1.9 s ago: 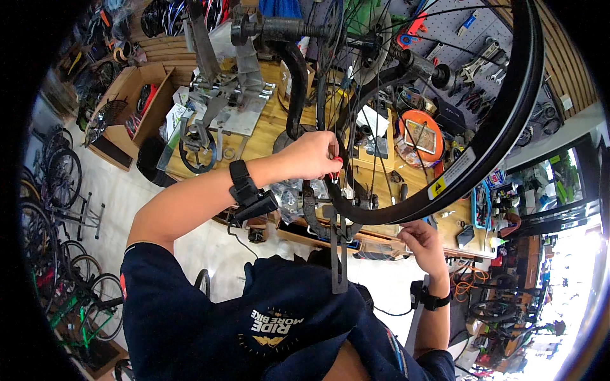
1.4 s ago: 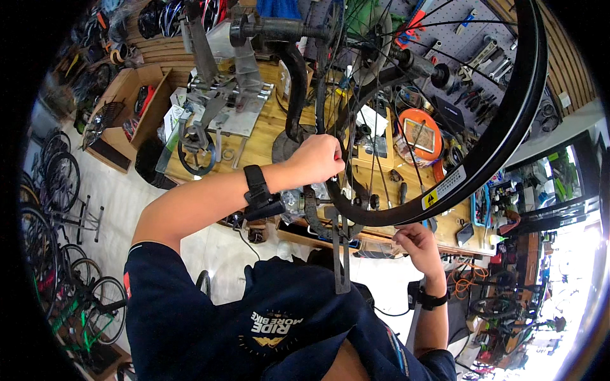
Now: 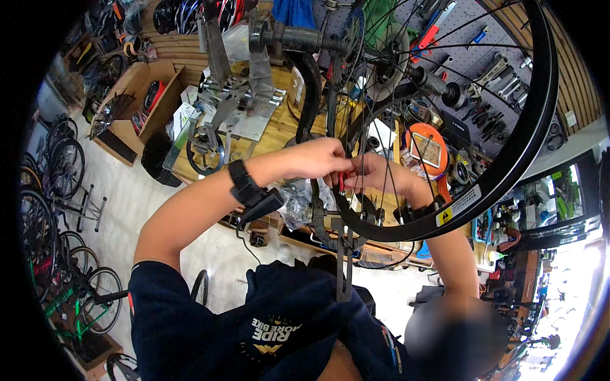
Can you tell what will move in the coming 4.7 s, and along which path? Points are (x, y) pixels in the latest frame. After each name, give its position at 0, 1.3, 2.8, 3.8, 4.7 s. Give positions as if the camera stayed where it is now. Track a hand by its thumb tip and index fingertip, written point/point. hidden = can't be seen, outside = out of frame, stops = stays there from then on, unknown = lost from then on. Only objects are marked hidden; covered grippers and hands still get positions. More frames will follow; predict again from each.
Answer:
black spoked bicycle wheel: (386, 59) (386, 59) (386, 59) (405, 75) (386, 71)
red spoke wrench: (341, 181) (344, 183) (300, 181) (377, 310) (414, 341)
left hand: (350, 161)/(342, 161) (340, 188)/(338, 182) (295, 183)/(294, 189) (404, 288)/(446, 135) (287, 229)/(289, 227)
right hand: (345, 183)/(344, 182) (347, 179)/(348, 174) (385, 207)/(390, 199) (374, 310)/(362, 313) (404, 344)/(396, 342)

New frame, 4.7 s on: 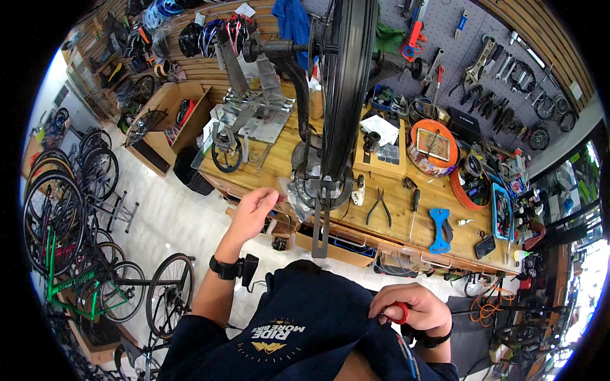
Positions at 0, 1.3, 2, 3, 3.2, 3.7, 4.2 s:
black spoked bicycle wheel: (348, 59) (342, 50) (323, 48) (346, 49) stops
red spoke wrench: (396, 312) (403, 229) (390, 230) (405, 206) (395, 183) (347, 155) (342, 158)
left hand: (277, 194)/(283, 197) (333, 131)/(341, 134) (308, 53)/(329, 3) (342, 131)/(337, 140) (348, 136)/(337, 145) (347, 130)/(335, 137) (345, 129)/(334, 135)
right hand: (384, 314)/(376, 312) (398, 230)/(396, 220) (395, 223)/(391, 221) (397, 213)/(397, 208) (384, 186)/(386, 180) (346, 162)/(343, 153) (346, 163)/(343, 161)

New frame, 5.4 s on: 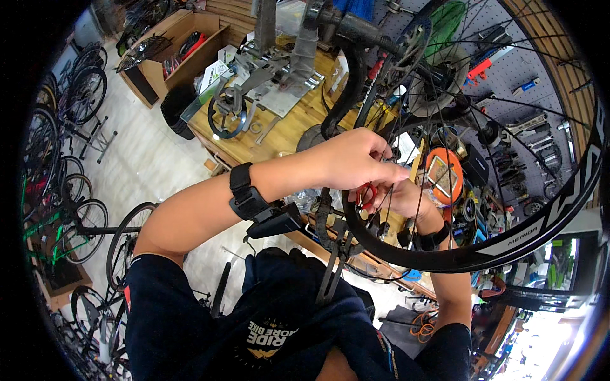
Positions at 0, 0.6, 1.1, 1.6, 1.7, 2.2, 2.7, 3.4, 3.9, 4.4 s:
red spoke wrench: (366, 195) (365, 188) (367, 187) (377, 204) (372, 204) (371, 199) (380, 205) (373, 198) stops
left hand: (405, 175)/(388, 178) (400, 176)/(378, 175) (403, 176)/(376, 177) (415, 173)/(385, 177) (413, 174)/(384, 177) (412, 177)/(381, 181) (400, 179)/(375, 172) stops
right hand: (369, 204)/(357, 192) (357, 197)/(363, 189) (350, 182)/(355, 167) (376, 219)/(361, 205) (366, 214)/(361, 203) (364, 201)/(358, 193) (384, 202)/(377, 198) (362, 206)/(362, 194) (366, 207)/(363, 200) (369, 206)/(364, 197)

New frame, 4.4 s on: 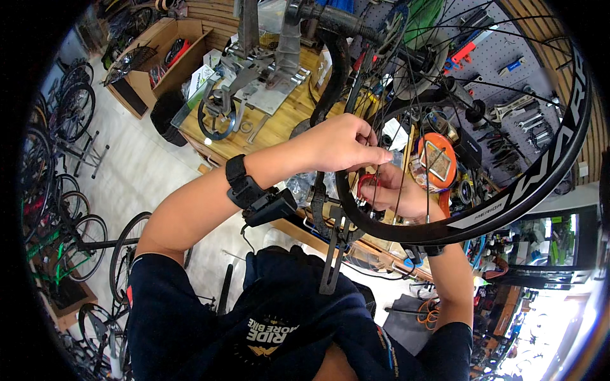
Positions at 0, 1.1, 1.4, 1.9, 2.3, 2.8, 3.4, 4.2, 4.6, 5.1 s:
red spoke wrench: (367, 187) (398, 194) (402, 202) (405, 203) (402, 208) (402, 213) (399, 212) (397, 214) (398, 218) (396, 225)
left hand: (385, 160)/(369, 158) (391, 133)/(373, 145) (372, 125)/(363, 125) (494, 168)/(519, 71) (416, 154)/(429, 144) (366, 167)/(371, 161) (515, 78)/(528, 74) (389, 112)/(381, 116) (387, 116)/(364, 119) (389, 115)/(369, 118)
right hand: (363, 190)/(357, 183) (398, 191)/(393, 184) (398, 199)/(395, 192) (402, 200)/(398, 192) (399, 206)/(396, 198) (400, 211)/(396, 205) (396, 211)/(393, 204) (394, 213)/(390, 207) (397, 220)/(393, 213) (397, 225)/(396, 228)

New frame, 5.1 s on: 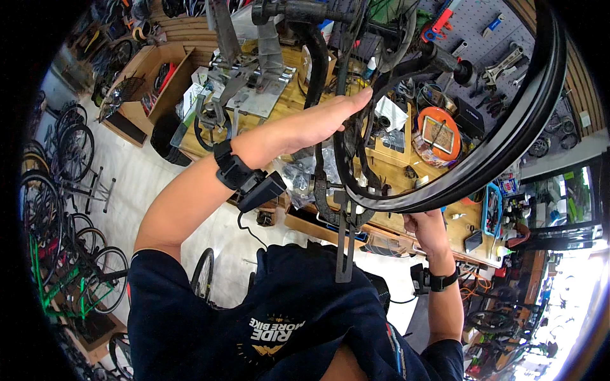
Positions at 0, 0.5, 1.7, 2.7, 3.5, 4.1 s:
black spoked bicycle wheel: (393, 32) (393, 34) (418, 46) (393, 34) (385, 33) (391, 30)
left hand: (373, 89)/(358, 100) (350, 77)/(349, 88) (397, 2)/(418, 60) (385, 102)/(360, 105) (387, 78)/(368, 119) (367, 115)/(358, 108)
right hand: (408, 203)/(407, 206) (409, 207)/(404, 201) (413, 209)/(408, 203) (415, 209)/(409, 205) (409, 196)/(405, 192) (406, 198)/(400, 193)

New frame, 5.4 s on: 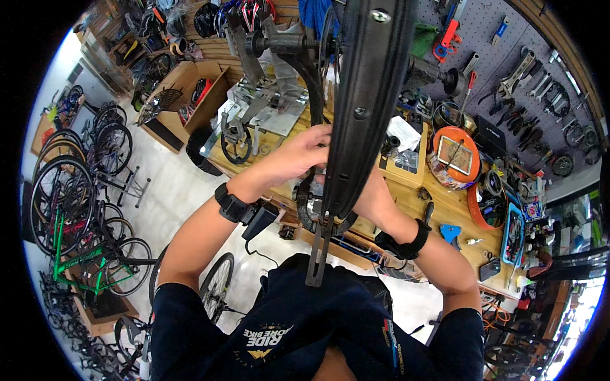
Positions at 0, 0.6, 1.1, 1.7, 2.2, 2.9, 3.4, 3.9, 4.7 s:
black spoked bicycle wheel: (367, 62) (368, 52) (367, 52) (366, 52) (368, 52) (364, 52) (368, 52) stops
red spoke wrench: hidden (342, 178) (347, 190) (345, 182) stops
left hand: (339, 150)/(347, 135) (346, 156)/(343, 137) (355, 159)/(345, 136) (355, 158)/(346, 148) (356, 162)/(347, 140) (354, 158)/(348, 145) (358, 159)/(350, 140) (352, 158)/(344, 140) (353, 162)/(346, 135)
right hand: (321, 181)/(338, 176) (338, 179)/(333, 176) (336, 179)/(340, 173) (347, 173)/(343, 174) (347, 174)/(355, 180) (347, 182)/(343, 166) (349, 183)/(341, 182) (338, 179)/(343, 176) (348, 179)/(353, 180)

